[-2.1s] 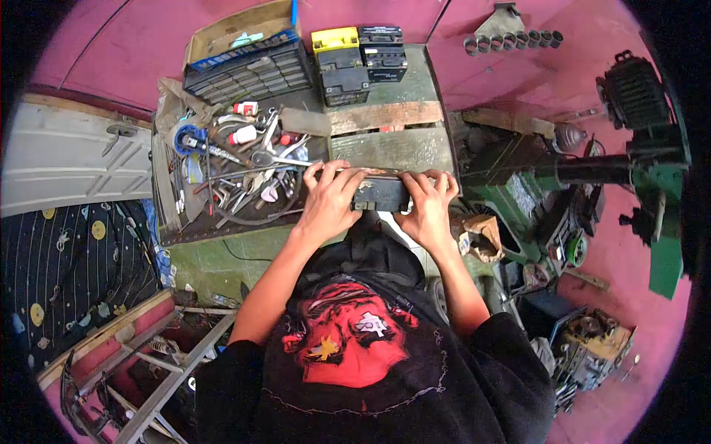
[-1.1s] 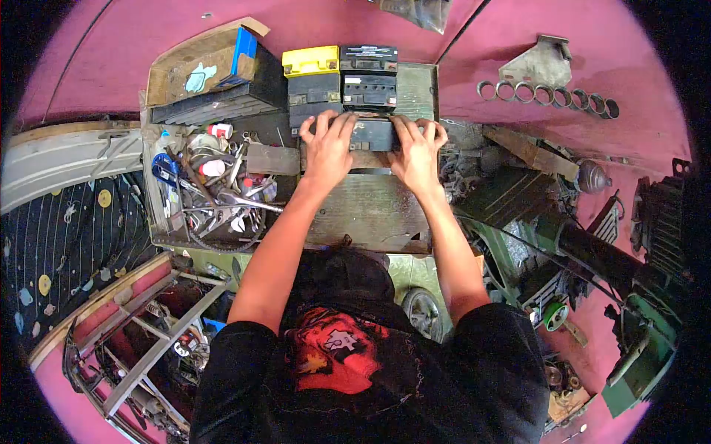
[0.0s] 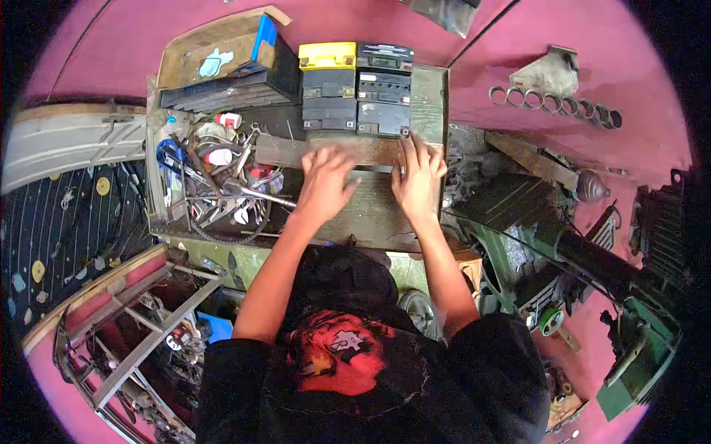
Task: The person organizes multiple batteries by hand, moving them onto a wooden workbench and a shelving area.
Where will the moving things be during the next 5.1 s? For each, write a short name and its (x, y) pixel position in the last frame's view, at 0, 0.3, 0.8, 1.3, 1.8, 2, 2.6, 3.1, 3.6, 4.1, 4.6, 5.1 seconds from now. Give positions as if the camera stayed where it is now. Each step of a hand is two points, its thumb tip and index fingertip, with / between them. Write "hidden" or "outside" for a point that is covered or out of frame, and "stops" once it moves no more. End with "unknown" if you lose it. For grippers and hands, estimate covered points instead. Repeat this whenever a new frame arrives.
black battery with white label: hidden hidden hidden (202, 331) (202, 331) (202, 331) (202, 331) (202, 331) (202, 330) (206, 327) (214, 333) (205, 316)
left hand: (353, 178)/(356, 154) (314, 264)/(313, 241) (292, 297)/(282, 275) (267, 351)/(256, 339) (280, 372)/(272, 367) (278, 373)/(271, 370) (247, 369)/(243, 367) (220, 344)/(210, 344) (214, 336)/(199, 335) (210, 332)/(201, 330) (221, 338)/(210, 334) (210, 322)/(197, 313)
right hand: (398, 165)/(404, 137) (366, 199)/(364, 179) (306, 163)/(300, 151) (266, 299)/(254, 292) (246, 336)/(237, 337) (237, 339)/(229, 339) (217, 337)/(206, 330) (218, 332)/(206, 324) (210, 326)/(196, 323) (208, 323)/(199, 321) (217, 330)/(209, 328) (216, 318)/(200, 308)

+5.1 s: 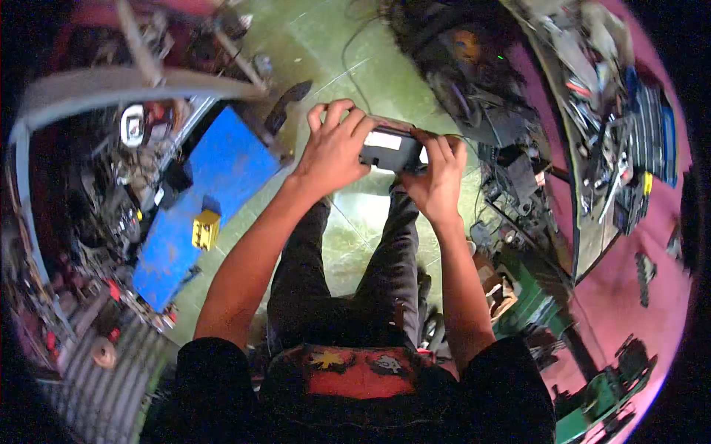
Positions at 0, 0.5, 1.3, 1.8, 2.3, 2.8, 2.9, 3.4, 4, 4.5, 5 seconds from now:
black battery with white label: (390, 149) (575, 236) (608, 271) (624, 259) (624, 225) (621, 210) (620, 210) (623, 205) stops
left hand: (362, 163)/(371, 125) (555, 238)/(584, 218) (595, 270)/(619, 257) (616, 255)/(633, 245) (618, 222)/(631, 213) (614, 207)/(627, 197) (612, 207)/(627, 196) (616, 204)/(628, 198) (616, 201)/(628, 196) (620, 196)/(626, 194) (607, 227)/(615, 220)
right hand: (409, 175)/(416, 134) (564, 262)/(590, 242) (588, 298)/(616, 283) (610, 279)/(630, 268) (615, 239)/(629, 232) (613, 225)/(627, 217) (613, 226)/(625, 217) (613, 222)/(622, 214) (613, 217)/(621, 211) (607, 212)/(618, 207) (596, 257)/(607, 255)

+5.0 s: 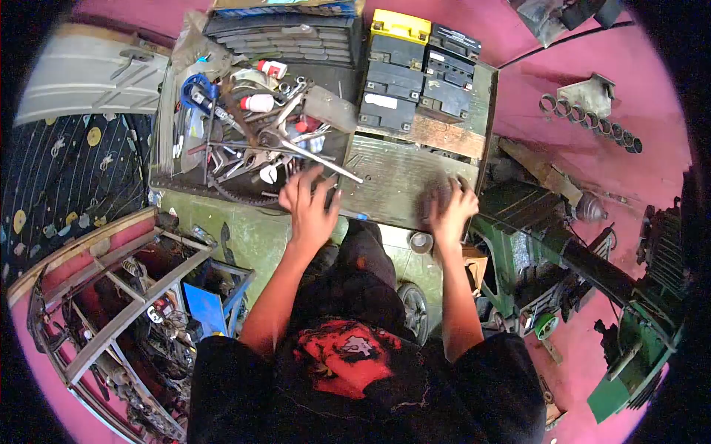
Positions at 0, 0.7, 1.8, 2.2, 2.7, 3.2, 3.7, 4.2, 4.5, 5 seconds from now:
black battery with QR label: hidden (193, 332) (193, 332) (193, 332) (193, 332) (193, 332) (195, 333) (196, 326) (208, 312) (253, 293)
left hand: (338, 196)/(332, 182) (276, 333)/(267, 330) (268, 362)/(268, 363) (233, 356)/(229, 356) (211, 344)/(198, 345) (201, 337)/(188, 333) (202, 339)/(191, 334) (203, 332)/(190, 323) (212, 320)/(200, 307) (249, 303)/(245, 284)
right hand: (437, 195)/(452, 177) (275, 270)/(263, 258) (211, 317)/(203, 311) (203, 328)/(193, 319) (205, 334)/(191, 322) (197, 329)/(188, 325) (198, 330)/(190, 327) (206, 328)/(194, 321) (221, 317)/(208, 304) (269, 309)/(263, 292)

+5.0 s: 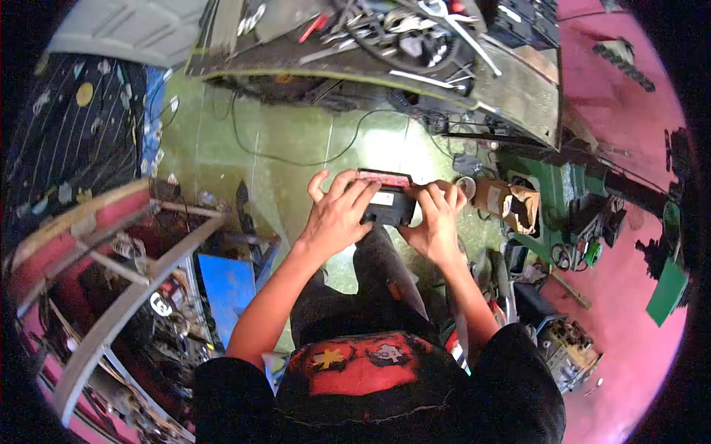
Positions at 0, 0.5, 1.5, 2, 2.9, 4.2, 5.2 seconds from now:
black battery with QR label: (386, 201) (441, 208) (548, 117) (551, 70) (537, 52) stops
left hand: (368, 224)/(376, 185) (415, 229)/(439, 186) (539, 126)/(555, 94) (543, 73)/(551, 51) (525, 54)/(540, 39) (528, 46)/(542, 34) (453, 147)/(454, 137)
right hand: (405, 225)/(409, 192) (450, 240)/(470, 205) (558, 144)/(570, 113) (562, 89)/(568, 65) (547, 73)/(554, 55) (556, 74)/(560, 59) (523, 61)/(522, 51)

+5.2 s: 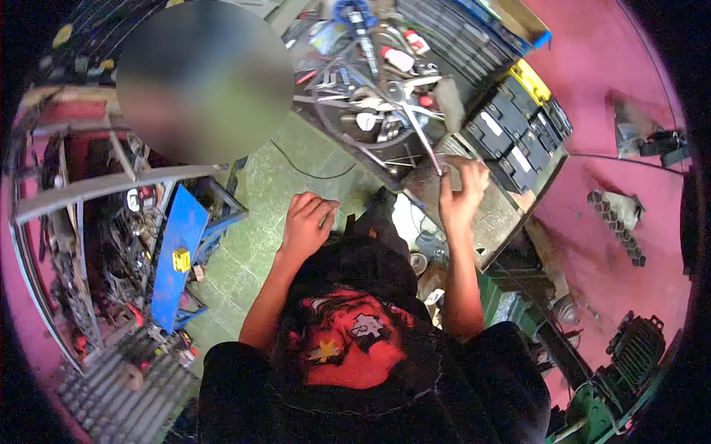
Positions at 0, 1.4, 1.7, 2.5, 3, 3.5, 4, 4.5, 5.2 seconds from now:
yellow battery with black strip: (181, 260) (181, 260) (181, 260) (183, 260) (179, 264) (185, 267) (230, 273) (223, 255) (344, 235)
left hand: (330, 211)/(334, 205) (222, 318)/(218, 316) (198, 298)/(190, 296) (191, 268)/(179, 264) (183, 274)/(174, 263) (185, 276)/(176, 258) (219, 276)/(219, 254) (211, 257)/(215, 234) (316, 232)/(346, 211)
right hand: (449, 172)/(450, 163) (199, 265)/(189, 254) (189, 265)/(179, 255) (185, 254)/(177, 251) (186, 262)/(175, 255) (199, 275)/(187, 258) (248, 293)/(244, 274) (237, 280)/(237, 258) (346, 265)/(373, 243)

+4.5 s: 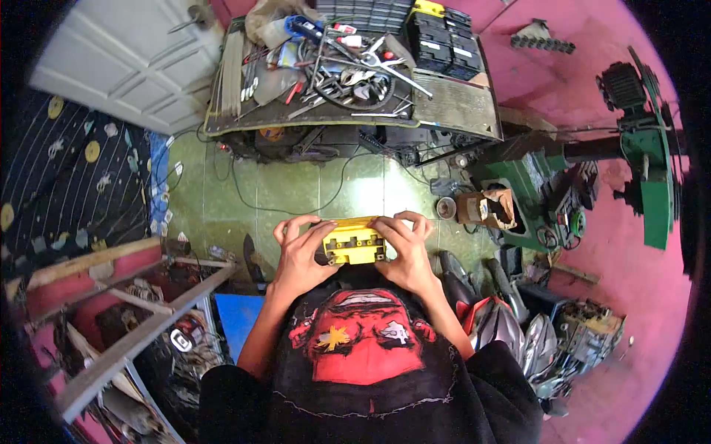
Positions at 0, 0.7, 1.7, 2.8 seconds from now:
yellow battery with black strip: (354, 242) (430, 143) (443, 70) (452, 73)
left hand: (340, 263)/(335, 225) (409, 162)/(418, 128) (430, 80)/(432, 60) (437, 86)/(441, 69)
right hand: (381, 259)/(374, 225) (443, 171)/(447, 136) (454, 86)/(453, 65) (459, 92)/(460, 77)

